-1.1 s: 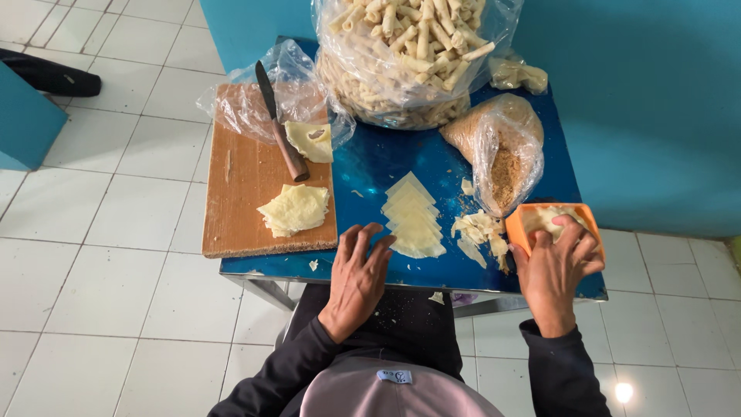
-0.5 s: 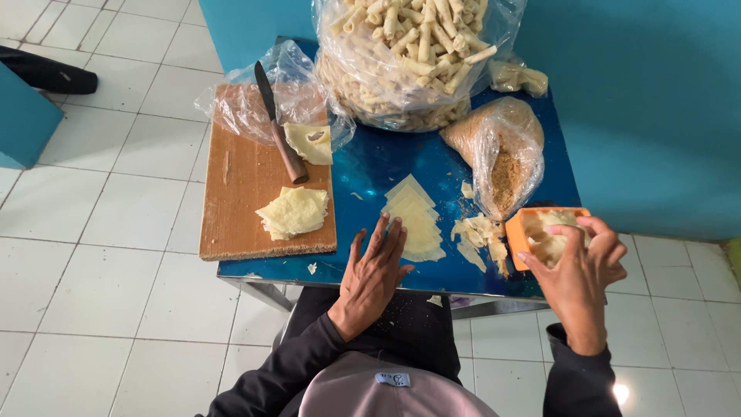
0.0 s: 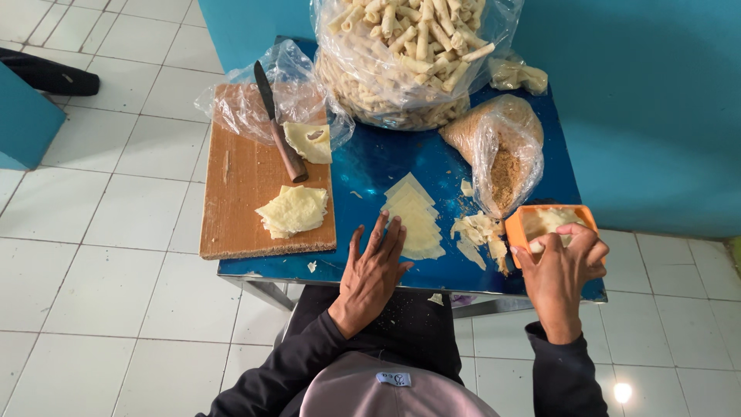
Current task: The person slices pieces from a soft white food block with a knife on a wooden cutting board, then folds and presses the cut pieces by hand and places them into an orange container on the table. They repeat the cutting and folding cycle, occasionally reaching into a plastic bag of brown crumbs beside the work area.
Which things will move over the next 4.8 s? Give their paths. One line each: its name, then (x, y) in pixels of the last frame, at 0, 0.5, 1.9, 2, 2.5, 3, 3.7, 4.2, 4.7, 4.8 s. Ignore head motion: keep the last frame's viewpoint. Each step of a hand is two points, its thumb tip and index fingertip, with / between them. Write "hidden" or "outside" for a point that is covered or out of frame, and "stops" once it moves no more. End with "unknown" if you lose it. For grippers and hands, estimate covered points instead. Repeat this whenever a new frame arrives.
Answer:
left hand: (410, 265)/(402, 225) (409, 262)/(399, 223) (418, 256)/(403, 231) (419, 255)/(403, 230) (419, 257)/(403, 232) (419, 256)/(403, 229) (414, 251)/(401, 230) (415, 240)/(401, 222) (402, 237)/(396, 226) (396, 240)/(392, 223)
right hand: (513, 253)/(536, 250) (444, 241)/(415, 216) (451, 214)/(416, 186) (442, 216)/(407, 191) (442, 211)/(404, 185) (444, 213)/(405, 186) (494, 233)/(464, 200) (539, 270)/(535, 251) (530, 251)/(533, 238) (518, 208)/(514, 200)

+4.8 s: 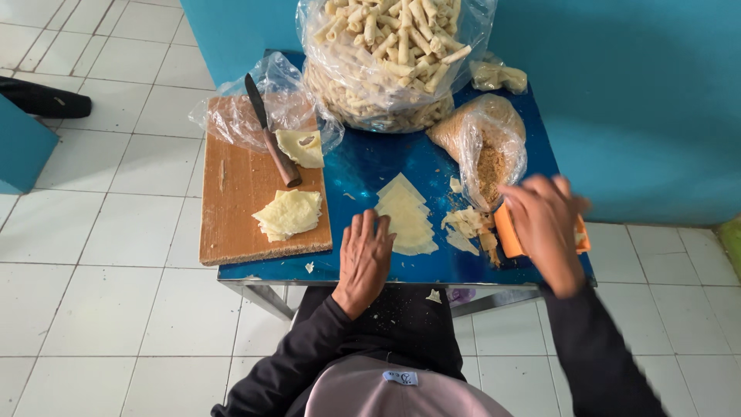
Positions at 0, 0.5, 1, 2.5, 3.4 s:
left hand: (391, 238)/(386, 222) (392, 244)/(382, 230) (397, 237)/(394, 234) (395, 251)/(402, 238) (403, 236)/(403, 232)
right hand: (505, 200)/(501, 193) (492, 182)/(492, 191) (412, 238)/(412, 235) (429, 256)/(420, 238) (418, 231)/(418, 227)

